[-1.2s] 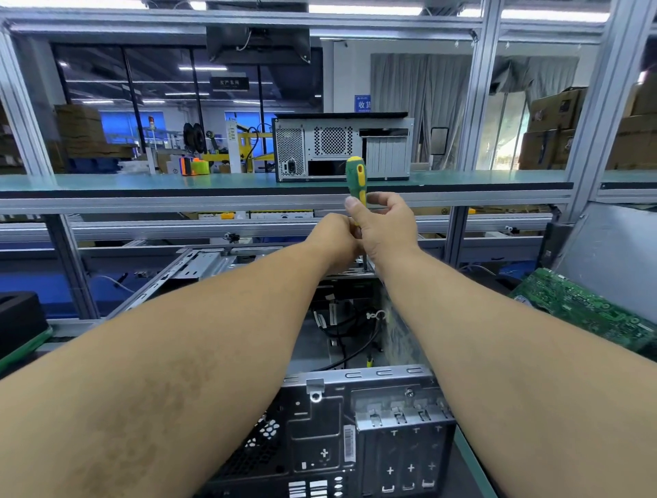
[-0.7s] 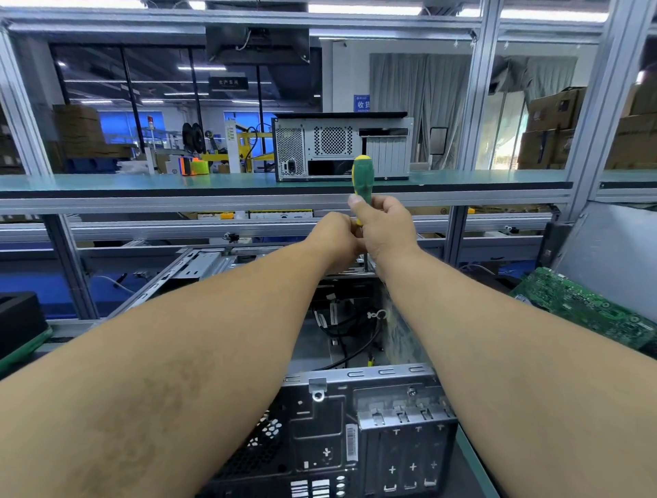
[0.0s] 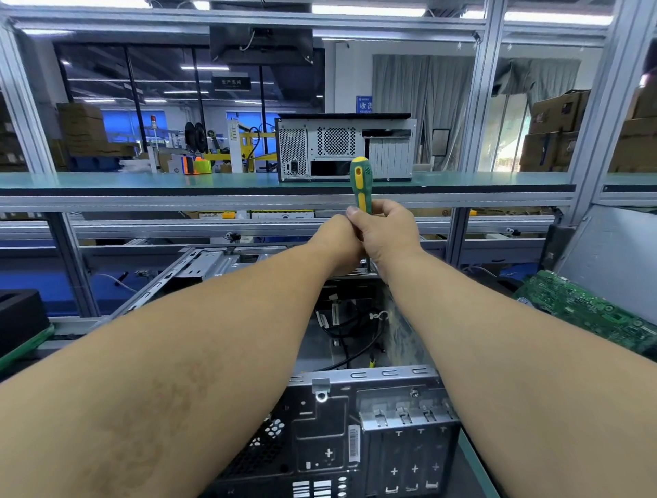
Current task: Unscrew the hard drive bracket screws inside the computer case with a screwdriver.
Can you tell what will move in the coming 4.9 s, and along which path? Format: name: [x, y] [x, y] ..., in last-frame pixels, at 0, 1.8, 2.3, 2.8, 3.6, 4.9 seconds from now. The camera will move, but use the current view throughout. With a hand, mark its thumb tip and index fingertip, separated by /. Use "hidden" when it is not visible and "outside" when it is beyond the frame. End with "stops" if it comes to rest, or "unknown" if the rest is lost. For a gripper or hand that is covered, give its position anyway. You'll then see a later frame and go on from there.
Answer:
green and yellow screwdriver: [362, 193] [390, 181] [505, 205] [555, 312] [567, 323] [350, 225]
left hand: [356, 238]/[356, 238] [361, 254]/[348, 260] [329, 230]/[337, 222] [536, 310]/[568, 301] [485, 309]/[476, 340] [312, 229]/[319, 254]
right hand: [348, 208]/[355, 206] [375, 188]/[375, 192] [485, 208]/[479, 219] [539, 329]/[553, 346] [561, 336]/[556, 351] [352, 248]/[361, 254]

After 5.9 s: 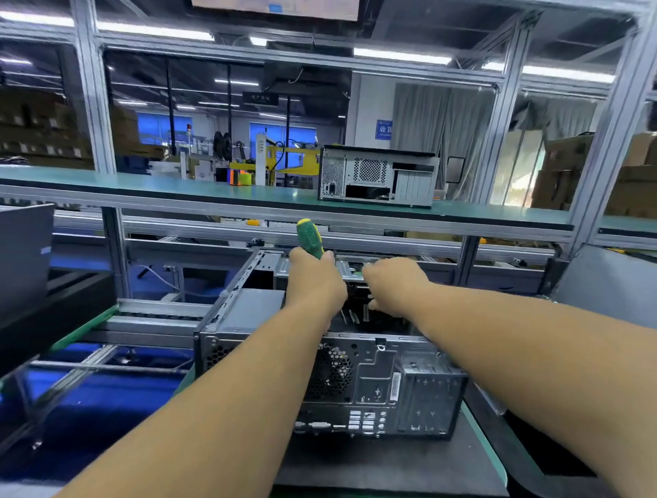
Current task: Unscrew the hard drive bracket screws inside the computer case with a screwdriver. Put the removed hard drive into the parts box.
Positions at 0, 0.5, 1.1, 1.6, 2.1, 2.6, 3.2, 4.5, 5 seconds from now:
green and yellow screwdriver: [312, 244] [313, 245] [307, 244] [306, 241] [293, 236] [477, 189] [590, 331] [555, 344] [559, 230]
hard drive with white label: hidden hidden hidden hidden [409, 270] [637, 267] outside [650, 440] outside
left hand: [324, 250]/[315, 256] [325, 253]/[315, 261] [319, 252]/[308, 259] [319, 248]/[309, 257] [308, 241]/[300, 249] [496, 197]/[489, 202] [603, 349]/[607, 339] [570, 364]/[562, 352] [571, 254]/[578, 241]
right hand: [369, 299]/[374, 280] [372, 284]/[369, 287] [374, 299]/[375, 291] [376, 313]/[380, 304] [408, 260]/[428, 262] [607, 245]/[612, 260] outside [609, 401]/[646, 408] [573, 250]/[568, 256]

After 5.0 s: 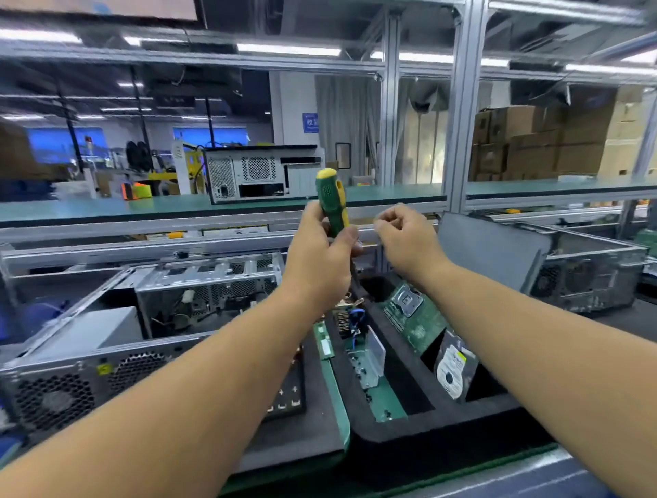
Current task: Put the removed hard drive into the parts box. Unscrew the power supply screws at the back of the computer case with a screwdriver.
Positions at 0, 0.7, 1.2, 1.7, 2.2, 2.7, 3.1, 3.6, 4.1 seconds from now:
green and yellow screwdriver: [335, 208] [86, 352] [11, 496] outside outside outside [63, 490] outside [3, 492]
left hand: [351, 228]/[347, 216] [107, 352]/[82, 337] [66, 480]/[22, 432] [52, 495]/[43, 451] [54, 489]/[34, 460] [48, 481]/[27, 452] [88, 455]/[71, 423] [46, 480]/[23, 415] outside/[18, 422]
right hand: [379, 222]/[377, 228] [133, 345]/[119, 333] [105, 380]/[92, 371] [95, 376]/[93, 372] [92, 372]/[91, 373] [94, 367]/[94, 371] [96, 363]/[99, 373] [104, 397]/[90, 397] [53, 389]/[20, 406]

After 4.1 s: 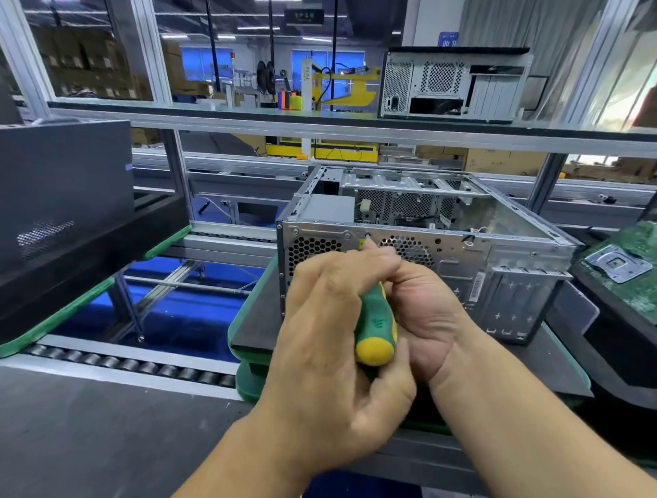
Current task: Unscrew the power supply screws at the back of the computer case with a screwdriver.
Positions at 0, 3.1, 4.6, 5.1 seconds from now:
green and yellow screwdriver: [375, 320] [377, 344] hidden hidden
left hand: [393, 336]/[388, 261] [401, 325]/[417, 301] unknown
right hand: [351, 248]/[342, 253] [365, 239]/[351, 247] unknown

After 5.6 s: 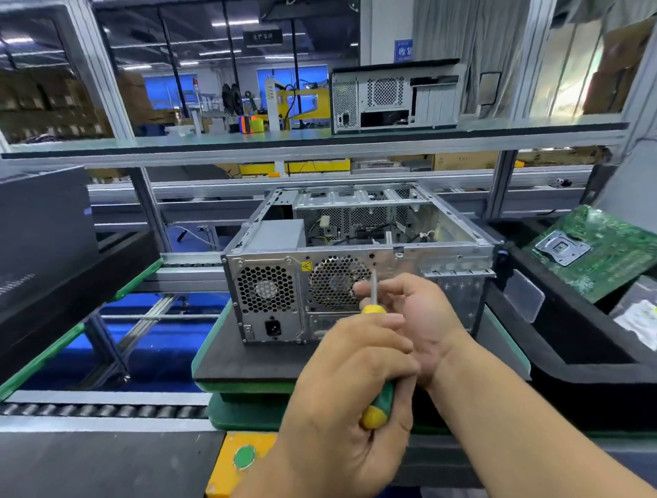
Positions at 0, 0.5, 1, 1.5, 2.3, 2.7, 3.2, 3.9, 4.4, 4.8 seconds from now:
green and yellow screwdriver: [379, 395] [397, 358] [406, 362] [421, 365] [407, 335] [395, 339] [401, 333] [399, 335] [390, 338] [396, 350]
left hand: [407, 370]/[418, 366] [415, 341]/[421, 336] [425, 344]/[431, 339] [433, 348]/[447, 343] [446, 333]/[414, 295] [420, 317]/[425, 341] [401, 320]/[458, 331] [393, 312]/[448, 336] [387, 312]/[426, 329] [405, 304]/[424, 340]
right hand: [375, 285]/[354, 294] [369, 266]/[352, 272] [372, 268]/[359, 275] [373, 265]/[361, 273] [371, 262]/[359, 271] [364, 258]/[361, 273] [367, 259]/[355, 272] [368, 259]/[356, 270] [368, 259]/[349, 268] [369, 261]/[359, 272]

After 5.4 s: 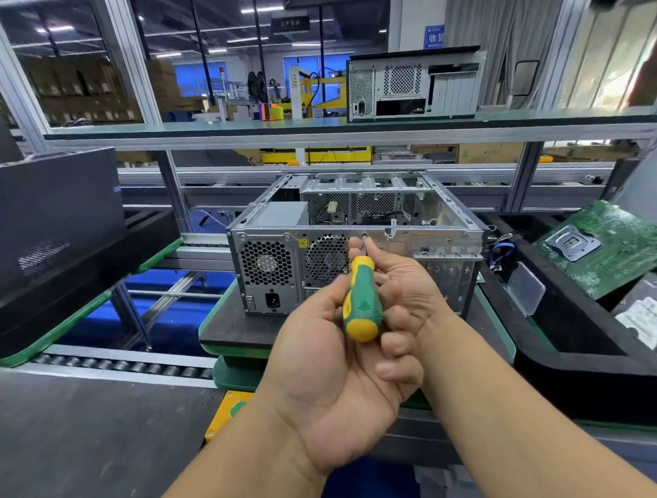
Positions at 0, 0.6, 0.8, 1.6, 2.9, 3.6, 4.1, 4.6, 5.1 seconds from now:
green and yellow screwdriver: [362, 294] [357, 301] [360, 304] [360, 294] [357, 302] [362, 297] [347, 313] [291, 365] [282, 362]
left hand: [353, 274]/[387, 288] [366, 287]/[392, 292] [358, 284]/[395, 295] [374, 286]/[398, 279] [362, 288]/[385, 287] [372, 273]/[396, 284] [360, 279]/[377, 302] [299, 337]/[326, 360] [284, 346]/[312, 358]
right hand: [364, 241]/[351, 245] [363, 243]/[346, 248] [361, 241]/[348, 253] [360, 238]/[347, 246] [359, 232]/[354, 254] [364, 239]/[338, 236] [352, 241]/[343, 244] [348, 298]/[333, 300] [315, 299]/[300, 308]

